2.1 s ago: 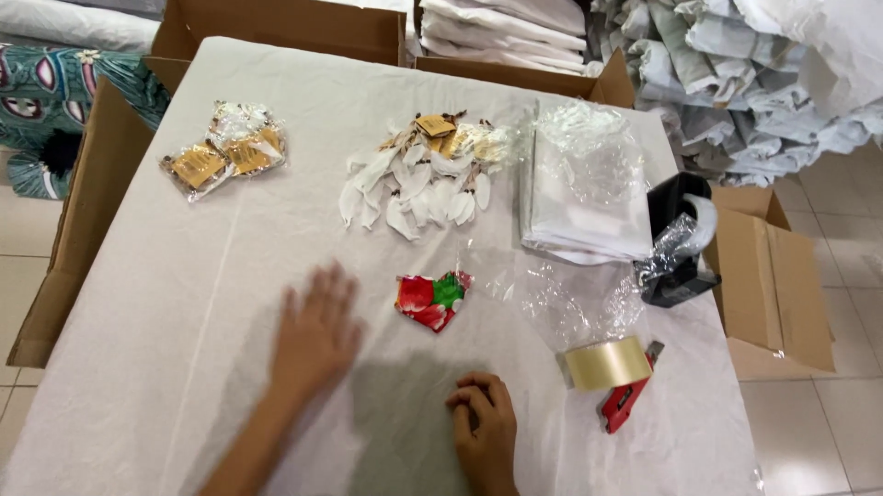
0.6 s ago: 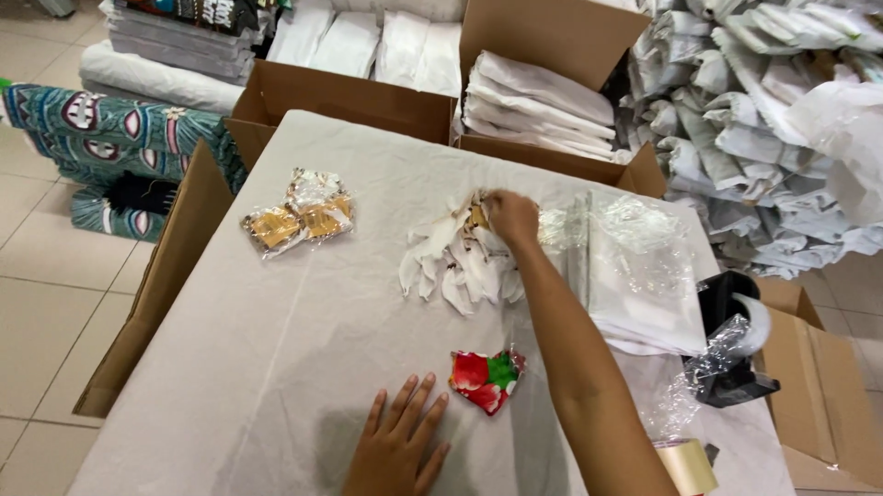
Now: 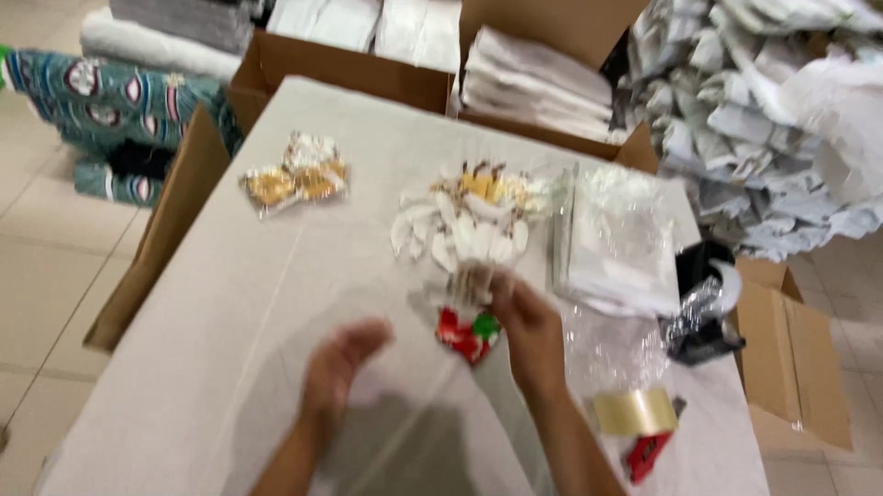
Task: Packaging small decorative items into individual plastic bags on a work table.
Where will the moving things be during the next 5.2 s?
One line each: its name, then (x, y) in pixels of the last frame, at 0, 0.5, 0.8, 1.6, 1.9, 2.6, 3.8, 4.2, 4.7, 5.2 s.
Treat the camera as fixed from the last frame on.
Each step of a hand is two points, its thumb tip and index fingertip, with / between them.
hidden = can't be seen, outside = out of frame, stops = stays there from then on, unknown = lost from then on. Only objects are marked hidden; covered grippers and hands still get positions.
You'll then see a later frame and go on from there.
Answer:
white feather ornament with yellow tag: (470, 284) (446, 429) (452, 433) (460, 438) (453, 440) (471, 467) (457, 476) (490, 454) (489, 464) (489, 464)
small clear plastic bag: (525, 309) (525, 309) (525, 309) (525, 309) (525, 309) (525, 309) (525, 309) (525, 309) (530, 324) (441, 392)
left hand: (337, 339)/(374, 328) (401, 366)/(405, 360) (445, 441)/(415, 432) (449, 447)/(445, 452) (437, 450)/(427, 450) (447, 469)/(439, 457) (444, 447)/(479, 468) (405, 418)/(418, 403) (402, 426)/(415, 412) (382, 420)/(410, 419)
right hand: (497, 287)/(483, 277) (509, 445)/(498, 426) (509, 447)/(498, 429) (485, 463)/(491, 436) (502, 465)/(527, 433) (496, 489)/(508, 450) (472, 474)/(467, 458) (501, 440)/(515, 407) (515, 356)/(520, 326) (470, 426)/(485, 403)

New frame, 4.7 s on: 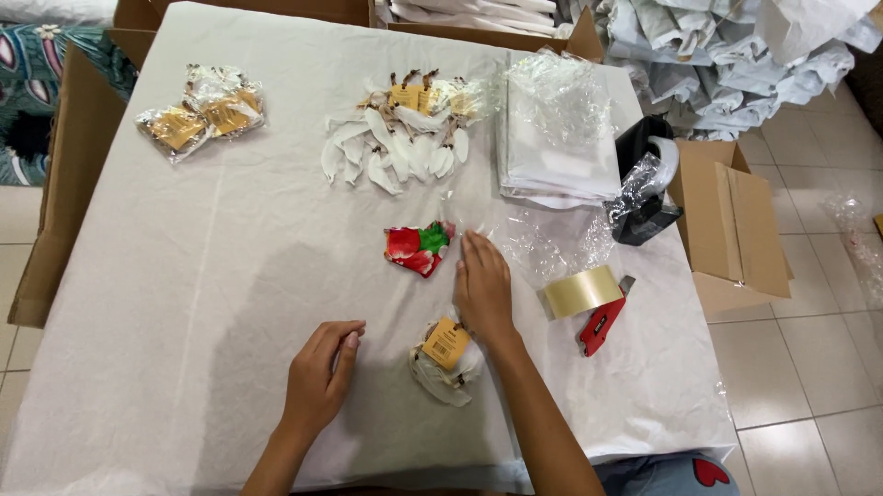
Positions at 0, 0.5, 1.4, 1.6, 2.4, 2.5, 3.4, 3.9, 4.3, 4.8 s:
small clear plastic bag: (476, 231) (392, 306) (388, 362) (391, 369) (398, 370) (393, 370) (375, 356) (378, 361) (381, 387) (391, 380)
left hand: (352, 339)/(366, 326) (330, 336)/(364, 334) (361, 360)/(366, 344) (367, 370)/(376, 350) (364, 320)/(368, 314) (364, 318)/(368, 318) (354, 318)/(358, 322) (360, 322)/(363, 324) (373, 336)/(377, 334) (368, 342)/(378, 331)
right hand: (461, 262)/(464, 233) (419, 328)/(431, 306) (414, 332)/(404, 318) (414, 326)/(422, 320) (425, 313)/(419, 309) (433, 310)/(421, 300) (568, 304)/(579, 299) (512, 310)/(502, 334) (398, 342)/(407, 332) (419, 345)/(415, 342)

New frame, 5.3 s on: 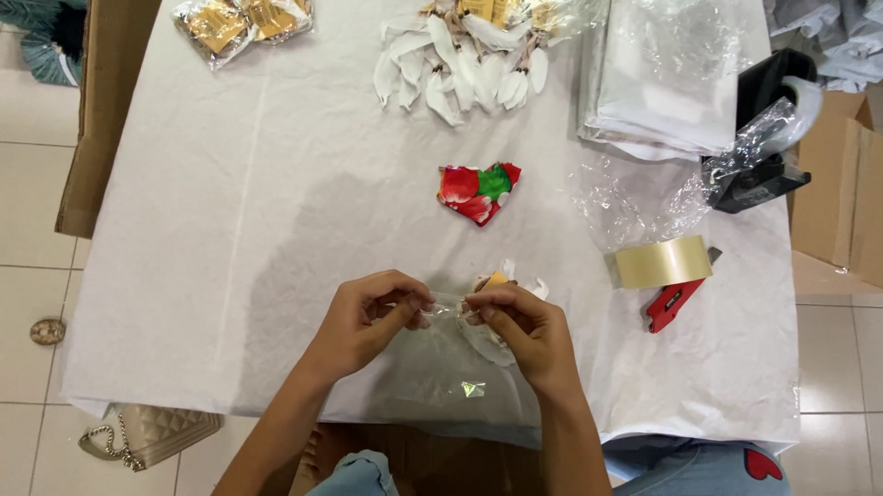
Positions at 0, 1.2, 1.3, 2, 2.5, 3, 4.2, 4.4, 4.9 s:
small clear plastic bag: (441, 346) (449, 353) (447, 351) (447, 349) (449, 355) (451, 352) (441, 316) (447, 325) (439, 324)
left hand: (418, 303)/(434, 301) (417, 328)/(449, 324) (420, 322)/(446, 320) (429, 329)/(447, 315) (429, 341)/(445, 329) (434, 337)/(444, 326) (453, 333)/(441, 271) (448, 339)/(449, 283) (448, 347)/(464, 306)
right hand: (482, 310)/(468, 301) (482, 324)/(461, 322) (482, 327)/(459, 323) (471, 332)/(449, 319) (478, 352)/(449, 335) (479, 347)/(455, 334) (457, 339)/(455, 298) (473, 327)/(454, 314) (464, 329)/(480, 308)

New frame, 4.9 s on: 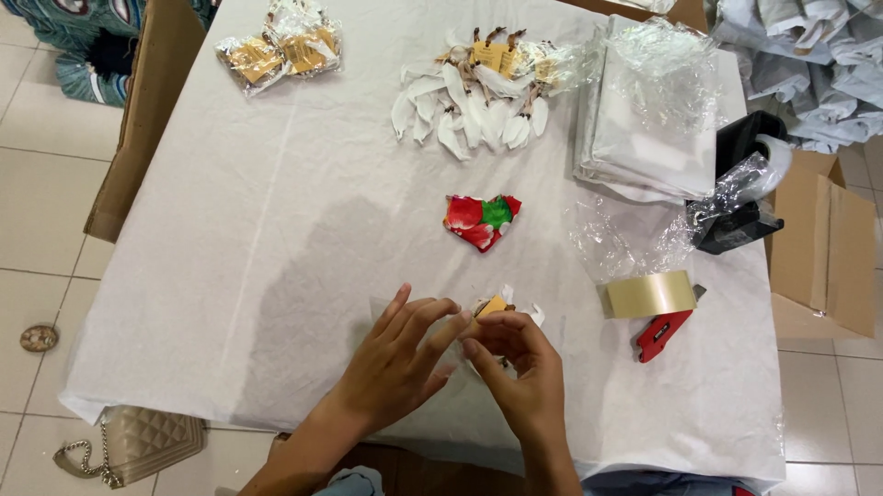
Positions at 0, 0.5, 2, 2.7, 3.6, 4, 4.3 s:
small clear plastic bag: (441, 339) (452, 350) (441, 344) (412, 308) (415, 298) (420, 290) (412, 288)
left hand: (448, 363)/(467, 320) (457, 372)/(464, 324) (435, 328)/(434, 331) (407, 278)/(409, 280) (420, 279)/(413, 264) (423, 325)/(423, 245) (417, 316)/(420, 288)
right hand: (465, 344)/(481, 326) (470, 343)/(463, 333) (452, 345)/(464, 324) (439, 307)/(430, 303) (430, 324)/(422, 279) (437, 297)/(445, 296) (435, 299)/(429, 294)

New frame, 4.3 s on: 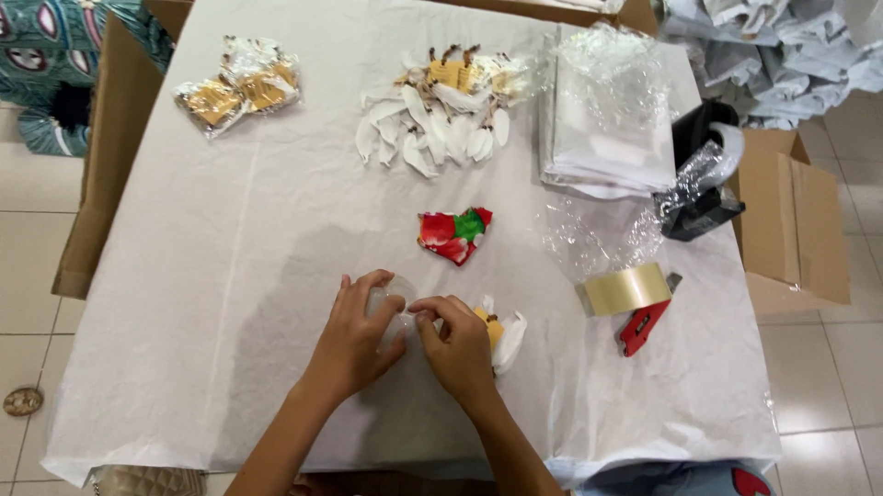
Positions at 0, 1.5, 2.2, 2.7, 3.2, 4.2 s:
white feather ornament with yellow tag: (494, 336) (483, 332) (456, 398) (469, 377) (499, 339) (478, 308)
small clear plastic bag: (395, 309) (367, 307) (367, 307) (367, 307) (367, 307) (419, 311)
left hand: (403, 336)/(403, 308) (438, 350)/(457, 353) (452, 355)/(459, 349) (430, 339)/(475, 370) (453, 365)/(427, 318) (421, 335)/(407, 290)
right hand: (418, 317)/(411, 313) (489, 338)/(497, 332) (479, 427)/(475, 424) (477, 373)/(477, 360) (510, 340)/(522, 323) (494, 313)/(517, 304)

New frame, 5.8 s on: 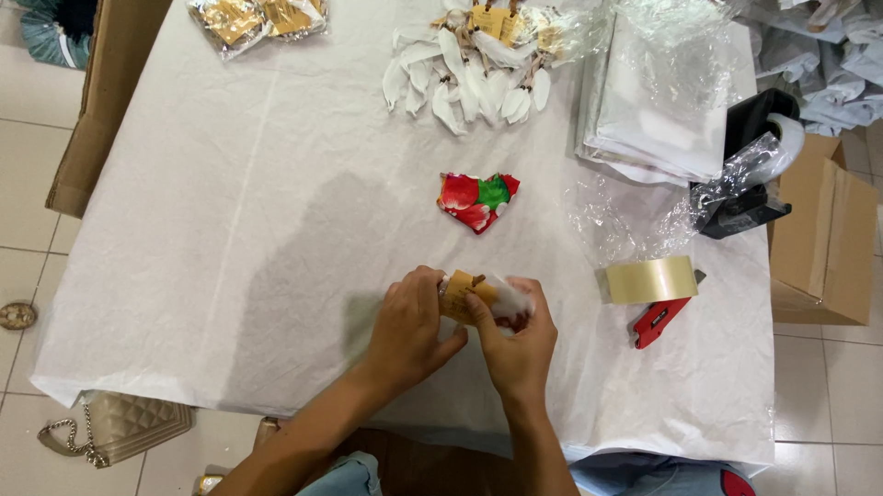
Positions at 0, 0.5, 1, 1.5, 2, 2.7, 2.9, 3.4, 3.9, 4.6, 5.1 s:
white feather ornament with yellow tag: (470, 296) (463, 312) (459, 318) (456, 329) (458, 329) (456, 323) (457, 324) (465, 321) (466, 326) (457, 320) (465, 332)
small clear plastic bag: (446, 296) (454, 312) (453, 319) (453, 329) (457, 326) (456, 318) (457, 319) (467, 313) (468, 317) (458, 313) (465, 323)
left hand: (462, 326)/(445, 284) (465, 320)/(455, 295) (441, 328)/(452, 307) (454, 332)/(459, 306) (456, 324)/(468, 300) (459, 312)/(463, 285) (461, 312)/(466, 291) (461, 309)/(462, 286) (462, 316)/(466, 291) (468, 320)/(473, 296) (460, 314)/(464, 293)
right hand: (471, 294)/(497, 286) (463, 316)/(470, 305) (467, 317)/(475, 298) (475, 316)/(483, 300) (483, 312)/(483, 307) (481, 324)/(466, 309) (482, 326)/(471, 318) (509, 303)/(509, 284) (488, 326)/(478, 310) (474, 330)/(474, 315) (489, 312)/(487, 296)

